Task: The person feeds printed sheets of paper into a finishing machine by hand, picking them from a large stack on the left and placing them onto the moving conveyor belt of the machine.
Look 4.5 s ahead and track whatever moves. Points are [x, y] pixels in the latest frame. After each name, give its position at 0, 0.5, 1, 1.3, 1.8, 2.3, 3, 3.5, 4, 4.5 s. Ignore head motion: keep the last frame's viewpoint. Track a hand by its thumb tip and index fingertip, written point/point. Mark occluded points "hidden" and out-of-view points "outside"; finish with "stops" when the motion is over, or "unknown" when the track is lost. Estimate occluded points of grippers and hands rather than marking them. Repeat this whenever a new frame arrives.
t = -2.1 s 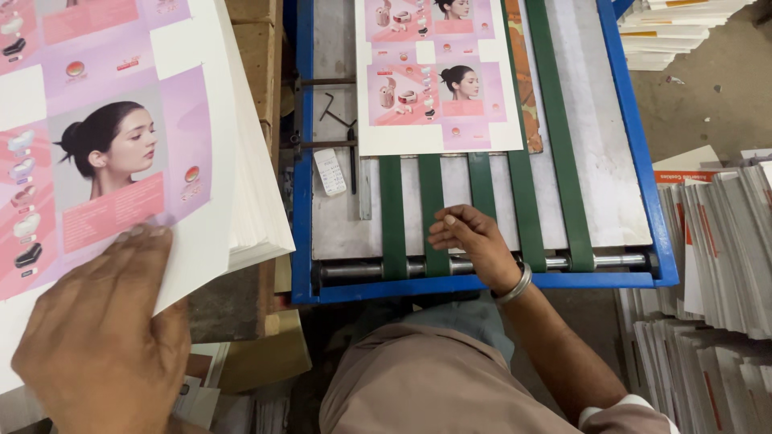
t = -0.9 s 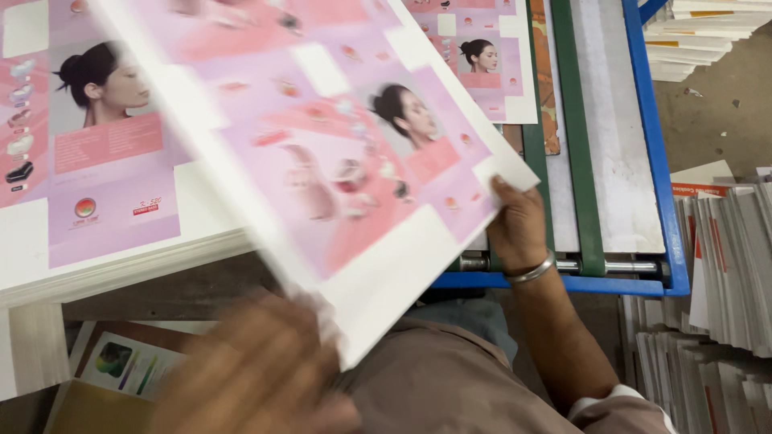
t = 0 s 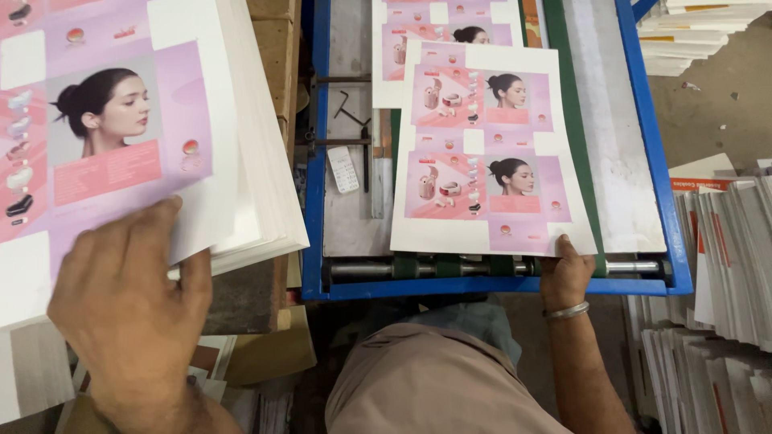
pink printed paper sheet: [485, 147] [480, 160] [472, 162] [472, 158] [458, 162] [456, 149] [466, 127] [452, 113] [444, 66] [444, 66]
pink printed paper sheet: [103, 133] [94, 84] [95, 83] [99, 80] [109, 86] [120, 82] [135, 76] [125, 81] stops
left hand: [180, 256]/[155, 217] [154, 187]/[136, 143] [164, 182]/[136, 148] [160, 182]/[135, 147] [155, 183]/[124, 145] [161, 181]/[129, 136] [163, 177]/[132, 145] [164, 179]/[130, 137] [166, 179]/[133, 142] [162, 179]/[129, 145]
right hand: [563, 235]/[563, 224] [546, 251]/[548, 239] [545, 264]/[544, 252] [546, 266]/[546, 252] [539, 284]/[540, 268] [536, 272]/[535, 259] [531, 242]/[528, 233] [538, 246]/[532, 244] [537, 233]/[527, 236] [549, 248]/[544, 246]

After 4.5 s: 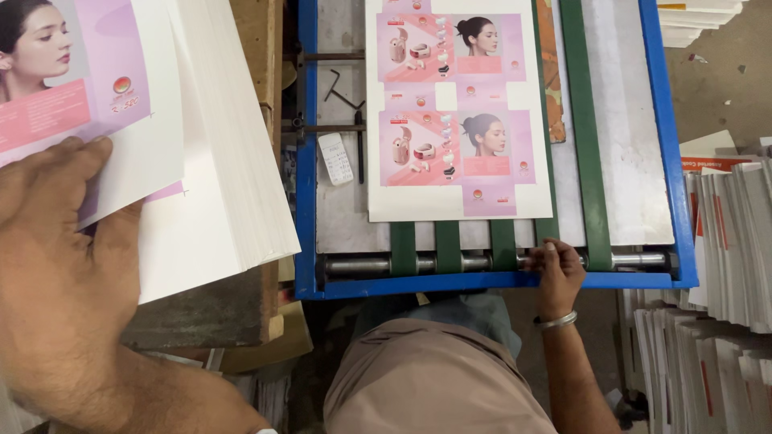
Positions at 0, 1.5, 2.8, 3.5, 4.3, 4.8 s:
pink printed paper sheet: [78, 82] [78, 91] [75, 86] [60, 89] [81, 124] [73, 146]
left hand: [133, 190]/[91, 153] [127, 186]/[85, 155] [122, 186]/[80, 153] [95, 212]/[77, 170] [173, 279]/[132, 233] [146, 297]/[124, 238]
right hand: [550, 244]/[544, 242] [544, 246]/[536, 251] [542, 245]/[534, 250] [536, 243]/[528, 246] [530, 241]/[524, 241] [498, 233]/[491, 234]

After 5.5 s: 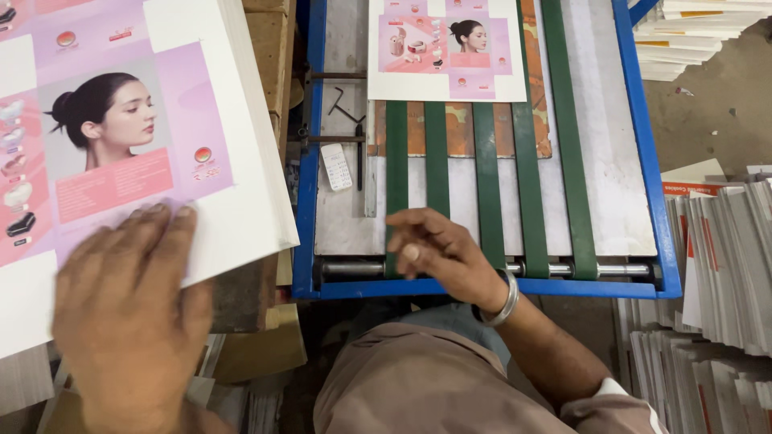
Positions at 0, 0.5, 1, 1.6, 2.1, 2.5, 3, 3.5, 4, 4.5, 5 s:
pink printed paper sheet: [115, 139] [198, 154] [399, 114] [470, 133] [458, 148] [458, 145] [458, 125] [456, 106] [447, 56] stops
pink printed paper sheet: hidden hidden [109, 146] [127, 133] [112, 118] [108, 93] [121, 85] [126, 79] [125, 88] [123, 95] [122, 95]
left hand: [189, 279]/[179, 227] [385, 310]/[356, 249] [238, 264]/[164, 213] [231, 247]/[182, 218] [165, 217]/[142, 193] [151, 185]/[133, 143] [186, 184]/[160, 144] [187, 183]/[161, 145] [191, 191]/[168, 150] stops
right hand: [409, 249]/[391, 220] [404, 206]/[382, 187] [534, 194]/[535, 184] [561, 240]/[567, 229] [548, 270]/[549, 259] [535, 261]/[537, 250] [530, 231]/[528, 224] [531, 240]/[526, 241] [534, 237]/[528, 234] [527, 249]/[554, 232] [524, 248]/[550, 231]

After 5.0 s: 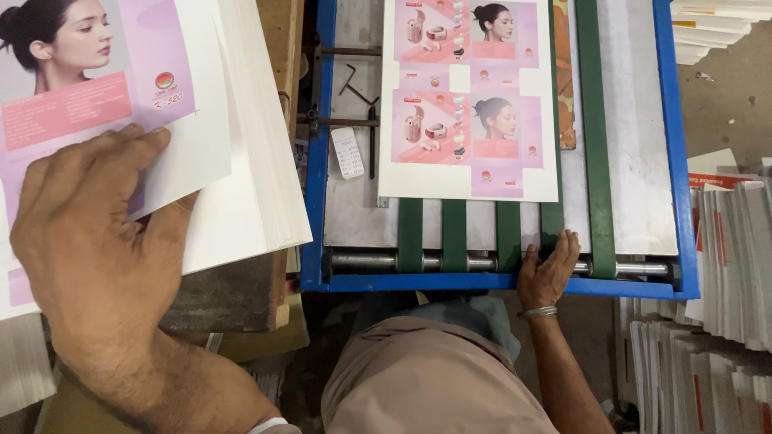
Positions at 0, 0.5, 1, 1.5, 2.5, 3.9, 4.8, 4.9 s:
pink printed paper sheet: [106, 82] [112, 78] [110, 67] [105, 66] [98, 60] [88, 59] [95, 94] [94, 96]
left hand: [190, 190]/[155, 143] [187, 193]/[152, 151] [177, 198]/[145, 157] [178, 194]/[145, 152] [177, 195]/[145, 148] [148, 192]/[139, 147] [219, 238]/[199, 191] [208, 231]/[193, 185]
right hand: [533, 246]/[563, 230] [532, 247]/[560, 230] [530, 246]/[558, 231] [527, 248]/[554, 233] [525, 248]/[554, 233] [524, 249]/[552, 234] [463, 227]/[467, 205] [456, 226]/[458, 203]

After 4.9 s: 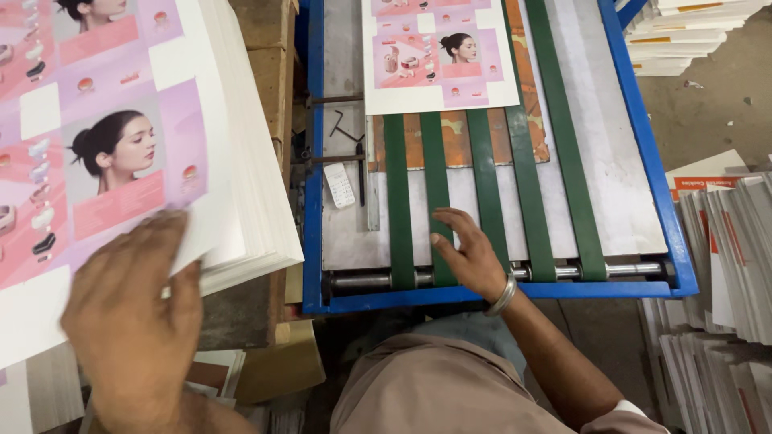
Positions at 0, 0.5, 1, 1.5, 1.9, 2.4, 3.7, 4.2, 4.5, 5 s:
pink printed paper sheet: [99, 151] [223, 165] [358, 132] [441, 137] [428, 147] [423, 141] [409, 43] stops
pink printed paper sheet: hidden [23, 182] [23, 182] [112, 159] [111, 148] [117, 147] [111, 159] [114, 150] [114, 145] [111, 142]
left hand: [192, 250]/[177, 212] [410, 273]/[389, 223] [286, 310]/[237, 271] [205, 267]/[165, 248] [167, 267]/[148, 249] [184, 274]/[162, 248] [194, 273]/[164, 246] [190, 273]/[161, 245] [186, 274]/[158, 246] [182, 275]/[154, 249]
right hand: [433, 235]/[434, 214] [414, 243]/[387, 227] [504, 197]/[504, 183] [549, 229]/[554, 220] [537, 253]/[538, 243] [529, 249]/[528, 242] [539, 247]/[542, 238] [518, 245]/[545, 225] stops

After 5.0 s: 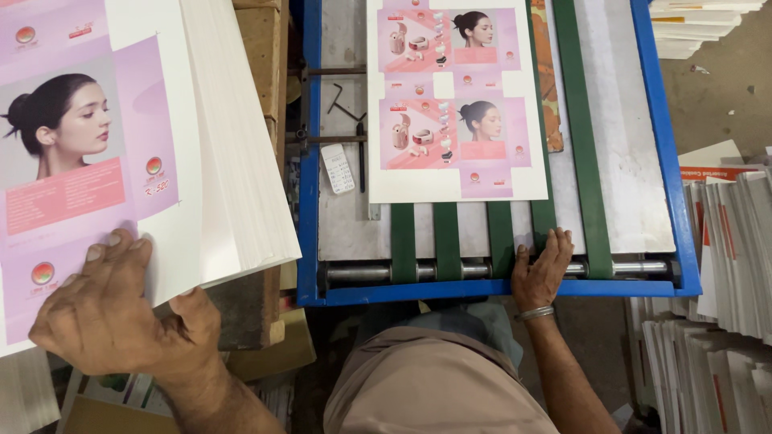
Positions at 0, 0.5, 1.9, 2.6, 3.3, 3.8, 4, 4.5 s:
left hand: [178, 296]/[146, 261] [174, 293]/[143, 260] [170, 293]/[139, 255] [170, 292]/[143, 257] [165, 289]/[142, 255] [166, 291]/[144, 256] [164, 294]/[141, 260] [157, 296]/[139, 262]

